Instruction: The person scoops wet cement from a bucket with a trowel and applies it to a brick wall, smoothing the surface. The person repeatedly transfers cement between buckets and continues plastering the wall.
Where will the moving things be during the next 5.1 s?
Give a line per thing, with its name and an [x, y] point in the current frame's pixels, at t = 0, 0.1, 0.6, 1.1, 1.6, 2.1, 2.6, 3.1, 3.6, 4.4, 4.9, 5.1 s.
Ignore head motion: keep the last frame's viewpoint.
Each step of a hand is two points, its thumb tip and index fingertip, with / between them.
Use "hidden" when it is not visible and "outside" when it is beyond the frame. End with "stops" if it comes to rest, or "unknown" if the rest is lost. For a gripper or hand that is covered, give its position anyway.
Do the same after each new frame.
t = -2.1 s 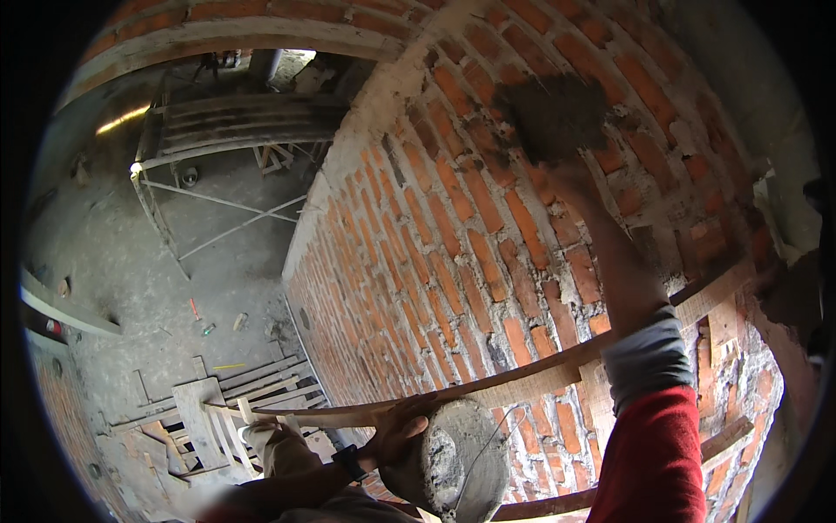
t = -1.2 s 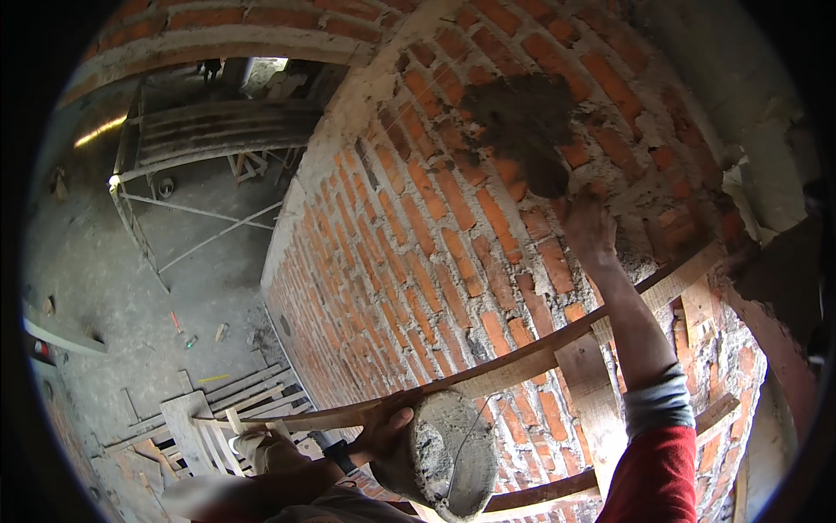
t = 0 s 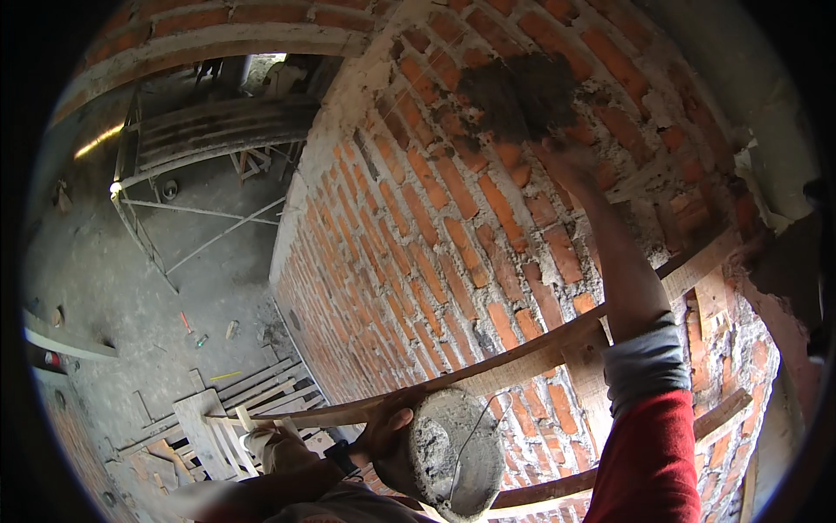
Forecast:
steel trowel with wooden handle: [532, 120] [535, 121] [552, 160] [481, 106] [575, 122] [534, 90] [530, 85] [532, 89] [587, 98] [511, 122] [516, 121] [533, 139]
right hand: [542, 140]/[548, 148] [553, 144]/[557, 148] [569, 185]/[583, 196] [544, 149]/[547, 161] [594, 139]/[598, 160] [565, 90]/[572, 111] [563, 87]/[572, 108] [564, 93]/[571, 115] [601, 114]/[620, 121] [525, 135]/[523, 151] [525, 137]/[529, 152] [551, 156]/[563, 168]

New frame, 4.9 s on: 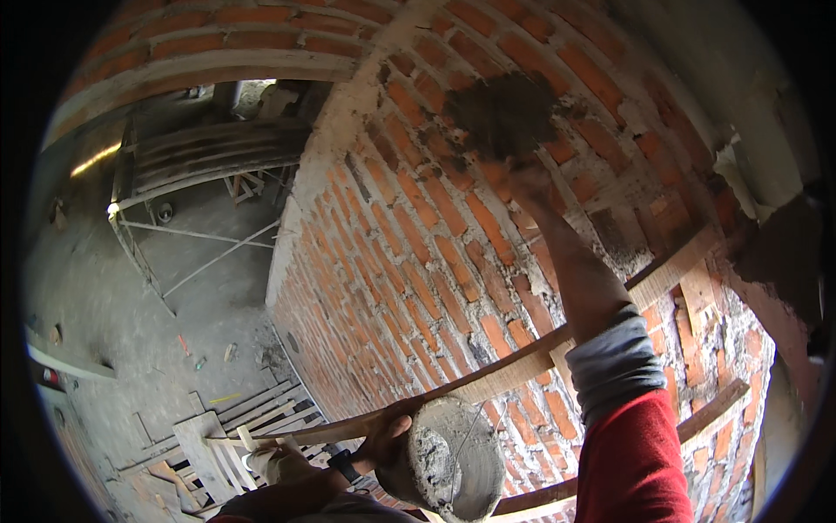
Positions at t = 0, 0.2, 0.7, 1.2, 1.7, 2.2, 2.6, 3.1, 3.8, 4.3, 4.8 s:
steel trowel with wooden handle: [499, 139] [516, 156] [518, 175] [538, 158] [610, 364] [614, 507] outside outside outside outside outside
gray bucket of wet cement: [445, 459] [446, 459] [447, 459] [445, 459] [443, 460] [431, 455] [391, 443] [370, 415] [363, 424] [368, 424] [380, 425]
left hand: [404, 416]/[422, 407] [401, 413]/[424, 409] [405, 413]/[422, 402] [398, 406]/[417, 400] [387, 408]/[396, 397] [370, 424]/[375, 399] [338, 397]/[340, 370] [344, 380]/[346, 356] [333, 386]/[335, 362] [338, 387]/[341, 365] [342, 389]/[346, 368]
right hand: [508, 154]/[513, 169] [534, 171]/[546, 182] [550, 204]/[565, 207] [570, 188]/[580, 199] [647, 417]/[662, 419] outside outside outside outside outside outside

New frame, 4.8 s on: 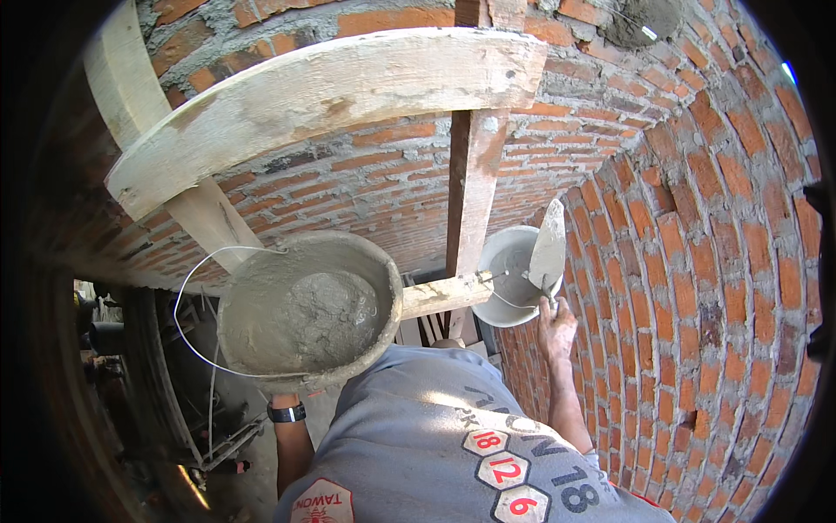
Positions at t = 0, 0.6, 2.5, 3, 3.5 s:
steel trowel with wooden handle: [547, 259] [620, 142] [461, 62] [536, 262] [529, 255]
gray bucket of wet cement: [310, 310] [343, 289] [317, 312] stops
left hand: [249, 349]/[240, 332] [278, 334]/[271, 317] [257, 366]/[220, 327] [223, 337]/[207, 306] [248, 346]/[207, 316]
right hand: [543, 297]/[549, 307] [667, 188]/[673, 178] [493, 103]/[513, 90] [530, 312]/[546, 313] [500, 294]/[508, 302]

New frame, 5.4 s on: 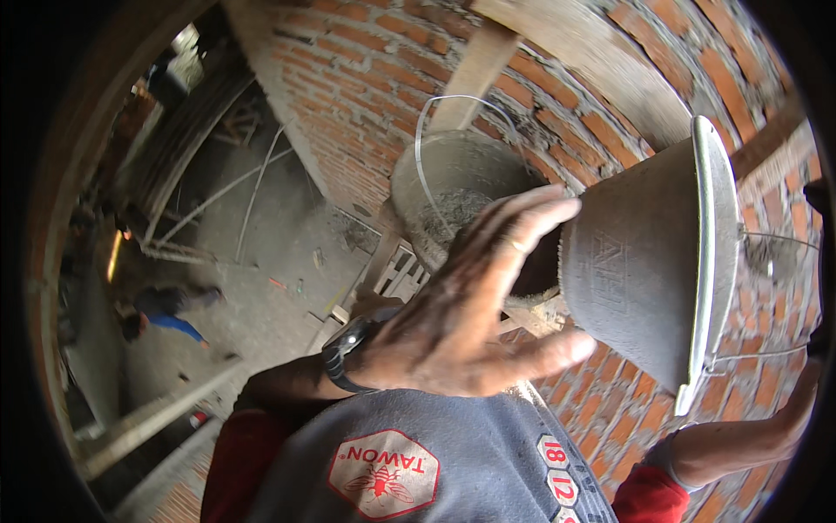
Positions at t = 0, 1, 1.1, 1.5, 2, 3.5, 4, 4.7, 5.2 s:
steel trowel with wooden handle: hidden hidden outside [308, 113] [259, 151] [251, 134] [72, 197] [254, 144] [289, 169]
white bucket of dry cement powder: [647, 261] [288, 93] [235, 121] [189, 214] [214, 211] [179, 172] [248, 275] [236, 264] [192, 197]
left hand: [571, 351]/[572, 199] [172, 40]/[188, 13] [122, 98]/[127, 73] [156, 238]/[139, 222] [190, 259]/[162, 247] [161, 247]/[137, 245] [232, 305]/[221, 311] [225, 302]/[208, 304] [192, 251]/[171, 265]

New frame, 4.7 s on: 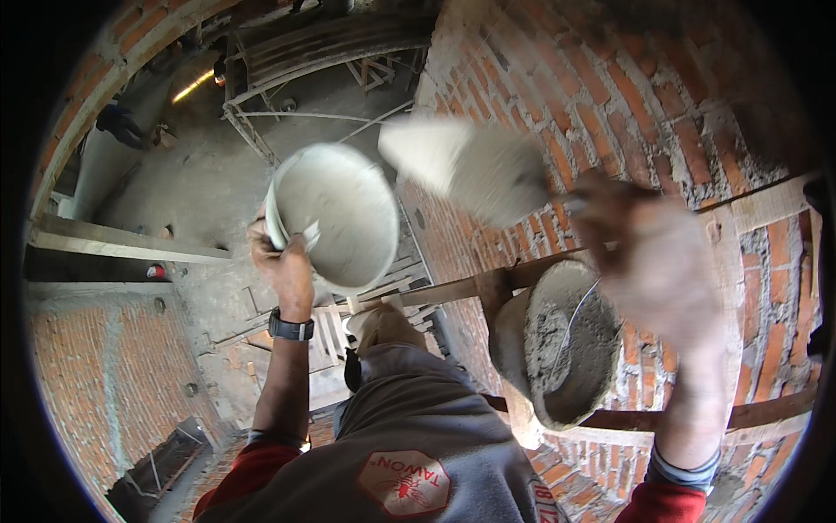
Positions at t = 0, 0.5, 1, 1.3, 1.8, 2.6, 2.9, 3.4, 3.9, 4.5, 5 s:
steel trowel with wooden handle: [483, 173] [467, 200] [448, 221] [463, 194] [435, 201] [448, 235] [465, 184] [477, 96] [592, 16] [775, 200] [721, 355]
white bucket of dry cement powder: [333, 218] [400, 169] [394, 160] [392, 163] [397, 175] [415, 189] [352, 157] [341, 179] [301, 267] [291, 296] [335, 216]
left hand: [295, 240]/[279, 231] [369, 228]/[316, 206] [370, 219]/[313, 199] [338, 212]/[298, 190] [323, 219]/[296, 186] [365, 237]/[336, 206] [279, 207]/[253, 187] [277, 219]/[258, 210] [278, 276]/[272, 282] [275, 297]/[258, 300] [293, 217]/[287, 208]
right hand: [604, 200]/[625, 171] [514, 259]/[517, 240] [511, 277]/[513, 260] [524, 250]/[526, 231] [511, 246]/[504, 213] [506, 277]/[511, 268] [546, 257]/[556, 243] [544, 173]/[560, 171] [670, 62]/[662, 64] [796, 291]/[795, 299] [719, 424]/[716, 428]

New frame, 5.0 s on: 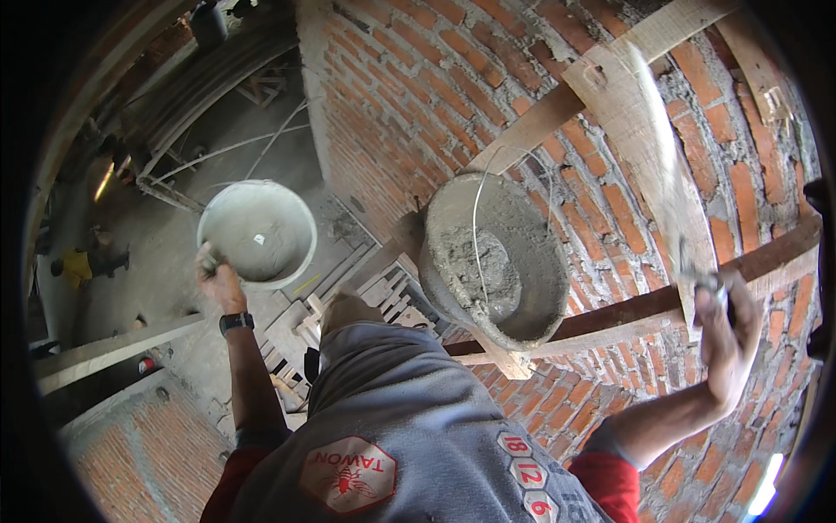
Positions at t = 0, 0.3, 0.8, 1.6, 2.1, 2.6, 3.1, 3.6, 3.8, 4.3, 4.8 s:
steel trowel with wooden handle: [673, 209] [663, 276] [585, 292] [510, 271] [507, 276] [556, 302] [544, 326] [495, 339] [490, 338] [539, 310] [574, 67]
gray bucket of wet cement: [494, 261] [494, 261] [494, 261] [494, 261] [495, 269] [529, 298] [525, 299] [526, 306] [523, 305] [503, 263] [505, 265]
white bucket of dry cement powder: [257, 234] [290, 237] [347, 185] [357, 194] stops
left hand: [217, 252]/[208, 246] [272, 226]/[266, 221] [383, 205]/[376, 205] [465, 231]/[423, 172] [451, 253]/[442, 165] [497, 293]/[505, 194] [494, 292]/[509, 196] [495, 306]/[518, 218] [492, 303]/[506, 210] [484, 230]/[472, 176] [505, 233]/[483, 173]
right hand: [705, 289]/[705, 295] [661, 347]/[650, 349] [627, 354]/[627, 354] [544, 326]/[546, 309] [555, 333]/[555, 304] [560, 377]/[568, 361] [569, 377]/[569, 369] [529, 393]/[532, 380] [521, 393]/[522, 389] [556, 369]/[561, 375] [629, 145]/[661, 165]

